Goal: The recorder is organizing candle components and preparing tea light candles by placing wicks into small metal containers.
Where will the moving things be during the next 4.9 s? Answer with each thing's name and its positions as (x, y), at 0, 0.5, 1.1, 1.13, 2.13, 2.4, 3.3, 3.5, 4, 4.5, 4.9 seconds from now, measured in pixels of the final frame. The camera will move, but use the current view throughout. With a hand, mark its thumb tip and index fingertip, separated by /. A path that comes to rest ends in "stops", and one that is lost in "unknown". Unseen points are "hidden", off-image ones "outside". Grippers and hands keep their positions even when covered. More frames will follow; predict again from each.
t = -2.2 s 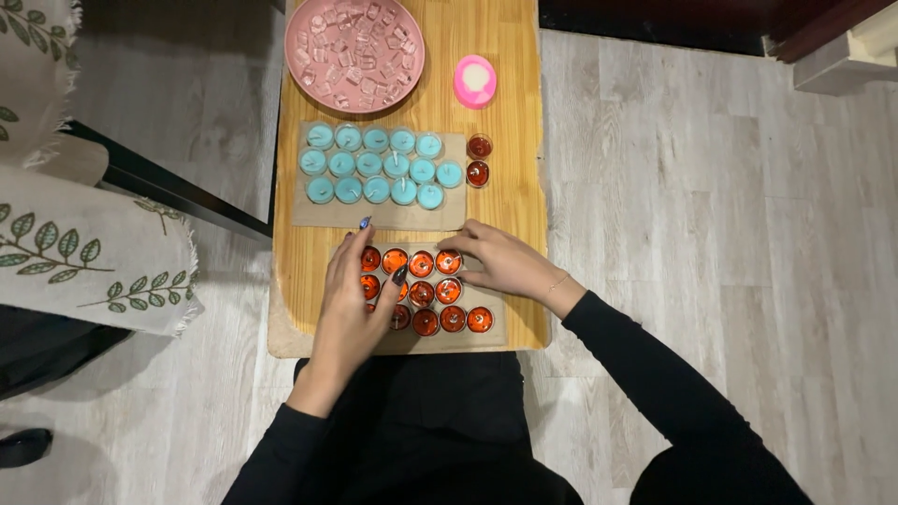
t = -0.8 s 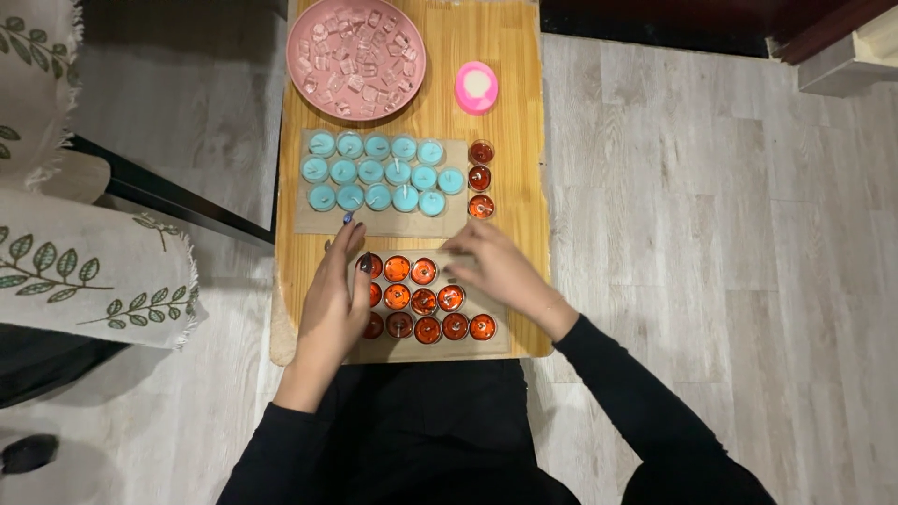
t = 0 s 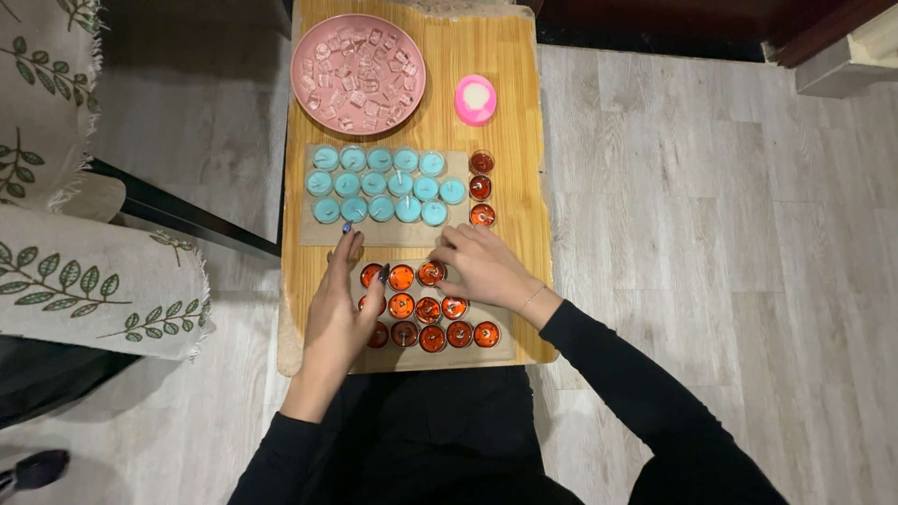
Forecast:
red tea light candle: (431, 274) (432, 269) (485, 242) (489, 236) (497, 165) stops
red tea light candle: (455, 306) (455, 306) (455, 306) (455, 306) (455, 306) (449, 302) (503, 233) (506, 206) (497, 190) stops
red tea light candle: (401, 276) (401, 276) (401, 276) (401, 276) (401, 276) (401, 276) (401, 276) (401, 276) (401, 276) (399, 276) (437, 264)
left hand: (378, 279)/(348, 232) (380, 276)/(347, 228) (382, 278)/(355, 228) (382, 278)/(355, 228) (366, 272)/(337, 228) (368, 276)/(339, 230) (367, 282)/(333, 236) (370, 285)/(335, 238) (355, 281)/(331, 236) (360, 282)/(335, 238) (369, 286)/(337, 240)
right hand: (441, 289)/(438, 259) (440, 286)/(432, 257) (487, 257)/(489, 232) (489, 252)/(492, 228) (473, 271)/(462, 245) (467, 310)/(441, 290) (502, 247)/(505, 225) (506, 214)/(512, 194) (482, 218)/(489, 197) (416, 284)/(395, 255) (443, 278)/(435, 247)

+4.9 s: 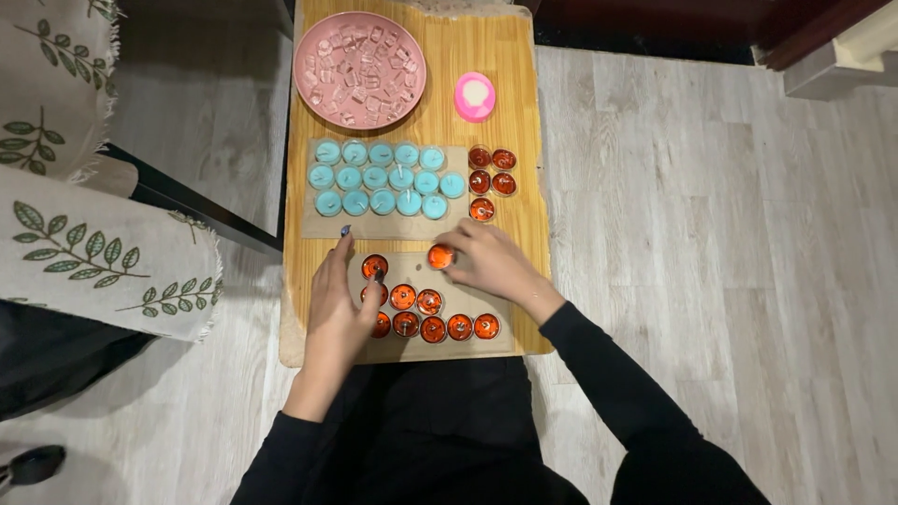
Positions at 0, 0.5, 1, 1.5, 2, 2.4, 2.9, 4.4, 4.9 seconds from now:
red tea light candle: (441, 257) (504, 220) (506, 204) stops
red tea light candle: (375, 268) (375, 268) (375, 268) (369, 272) (379, 272) (446, 255) (480, 231) stops
red tea light candle: (485, 327) (485, 327) (485, 327) (485, 327) (485, 327) (485, 327) (485, 327) (507, 229) (511, 225)
left hand: (374, 281)/(343, 236) (376, 285)/(347, 240) (342, 277)/(327, 242) (345, 276)/(326, 251) (352, 275)/(332, 247) (347, 280)/(332, 256) (346, 289)/(329, 264) (356, 292)/(340, 271) (356, 289)/(340, 269)
right hand: (446, 274)/(438, 244) (505, 233)/(512, 210) (469, 235)/(470, 215) (389, 279)/(371, 249) (392, 283)/(379, 253) (451, 270)/(451, 241) (479, 244)/(491, 220) (502, 237)/(515, 216) (500, 253)/(516, 223)

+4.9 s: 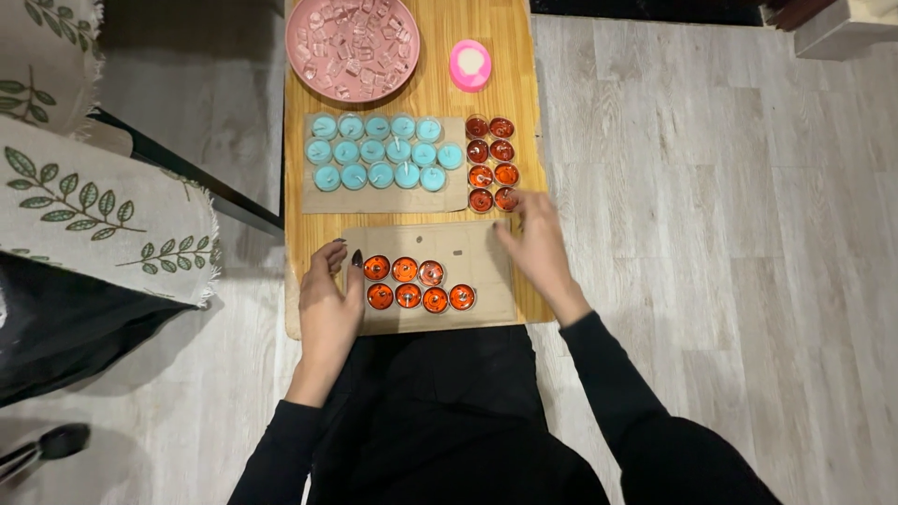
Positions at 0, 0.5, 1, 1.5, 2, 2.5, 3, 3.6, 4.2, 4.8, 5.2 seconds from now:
red tea light candle: (462, 296) (460, 291) (520, 208) (532, 132) (531, 121) stops
red tea light candle: (431, 274) (431, 274) (431, 274) (431, 274) (431, 274) (432, 270) (485, 215) (529, 156) (529, 157) (532, 145) (532, 145)
right hand: (497, 229)/(512, 198) (458, 310)/(460, 280) (512, 222)/(524, 202) (524, 150)/(536, 133) (461, 267)/(454, 246) (441, 287)/(427, 259) (483, 239)/(480, 211) (527, 177)/(536, 153) (526, 176)/(536, 152) (447, 323)/(441, 277) (443, 312)/(447, 284)

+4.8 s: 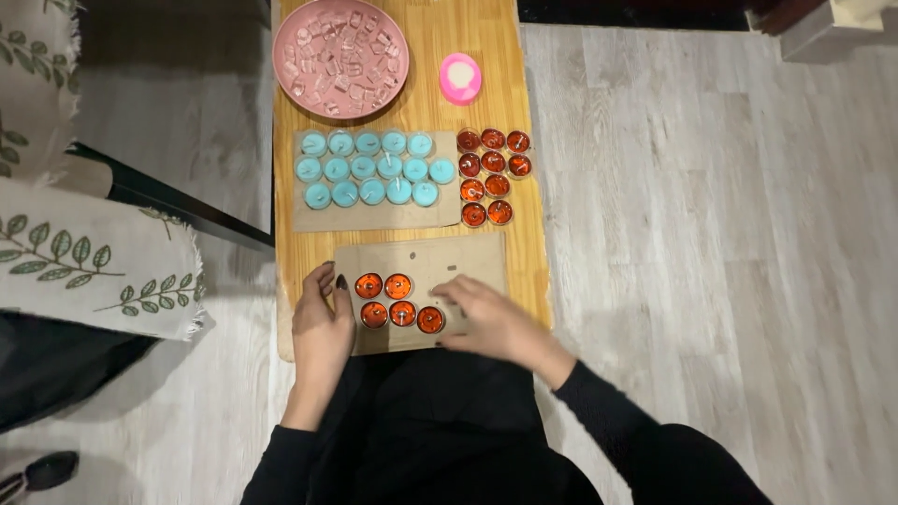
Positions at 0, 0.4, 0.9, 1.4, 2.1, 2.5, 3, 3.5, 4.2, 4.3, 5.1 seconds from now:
red tea light candle: (431, 320) (438, 313) (523, 210) (525, 182) stops
red tea light candle: (398, 286) (398, 286) (398, 286) (398, 286) (402, 281) (418, 272) (534, 219) (533, 204) stops
red tea light candle: (403, 313) (403, 313) (403, 313) (403, 313) (403, 313) (403, 313) (403, 313) (403, 313) (455, 279) (482, 260) (536, 226)
left hand: (341, 284)/(326, 267) (337, 288)/(322, 273) (334, 290)/(318, 275) (335, 291)/(320, 271) (342, 300)/(337, 268) (346, 299)/(335, 269) (340, 300)/(324, 276) (334, 297)/(326, 281) (332, 306)/(332, 288) (330, 307)/(330, 289) (347, 296)/(348, 280)
right hand: (441, 341)/(434, 294) (437, 329)/(441, 301) (520, 223)/(533, 202) (522, 215)/(536, 184) (411, 299)/(389, 262) (421, 294)/(413, 257) (532, 230)/(539, 204) (492, 263)/(504, 228) (452, 296)/(459, 268) (477, 277)/(486, 252) (452, 284)/(441, 250)

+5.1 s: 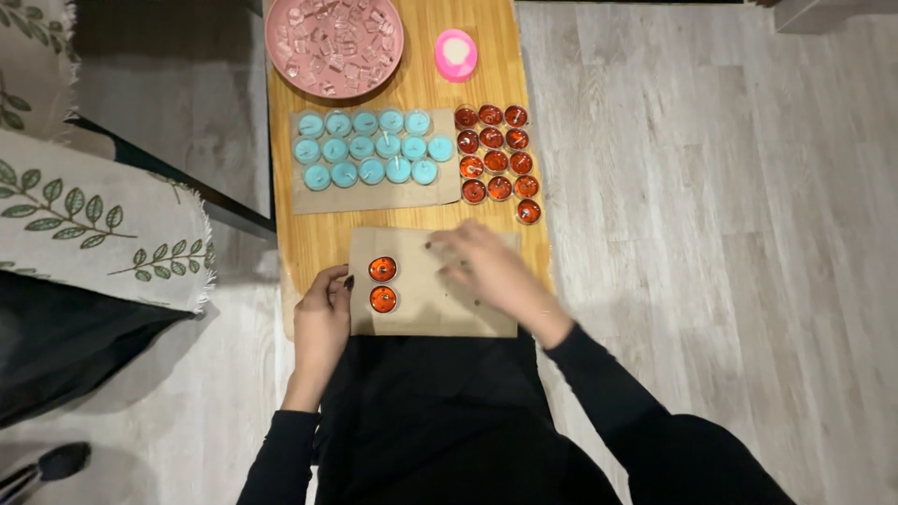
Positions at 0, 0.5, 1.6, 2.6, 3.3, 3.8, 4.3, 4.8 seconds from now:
red tea light candle: (382, 269) (410, 266) (501, 222) stops
red tea light candle: (383, 299) (383, 299) (389, 305) (473, 228) (487, 236) stops
brown cardboard sheet: (434, 282) (445, 293) (434, 294) (426, 304) stops
left hand: (342, 287)/(342, 271) (353, 288)/(356, 272) (342, 295)/(343, 277) (339, 300)/(342, 282) (344, 296)/(342, 284) outside unknown
right hand: (448, 272)/(436, 238) (417, 284)/(412, 252) (397, 337)/(387, 289) (465, 244)/(484, 219) (467, 275)/(469, 258) (230, 204)/(196, 143) outside (453, 390)/(420, 303)

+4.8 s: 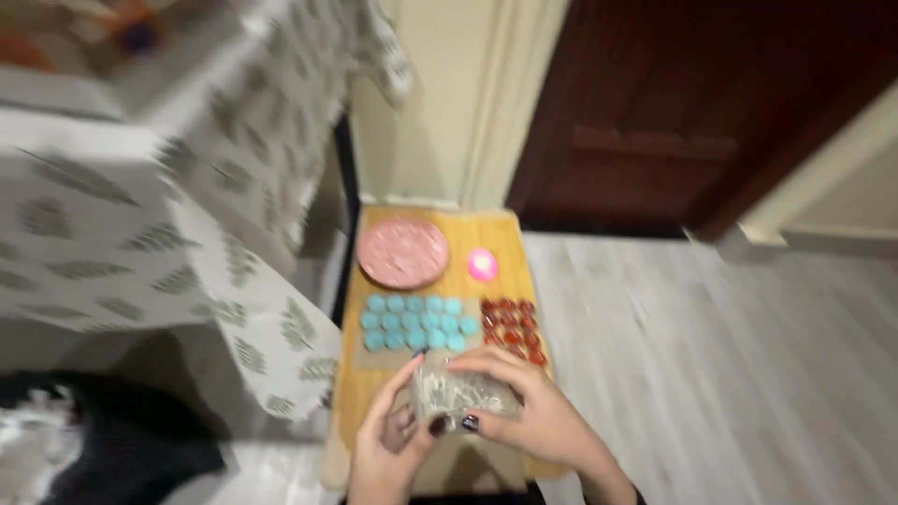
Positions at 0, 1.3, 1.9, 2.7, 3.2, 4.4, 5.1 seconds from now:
clear plastic box of wicks: (463, 397) (485, 432) (482, 439) (481, 435) (476, 424) (463, 383) (446, 418)
candle wick with metal tab: hidden hidden hidden hidden (539, 367) (511, 341) hidden
left hand: (448, 424)/(421, 360) (441, 387)/(486, 394) (433, 395)/(495, 387) (430, 388)/(490, 378) (420, 388)/(477, 375) (413, 368)/(465, 363) (380, 394)/(444, 378)
right hand: (469, 424)/(450, 372) (496, 434)/(490, 417) (502, 437)/(495, 423) (500, 431)/(490, 419) (549, 376)/(545, 359) (515, 343)/(509, 326) (523, 405)/(517, 391)

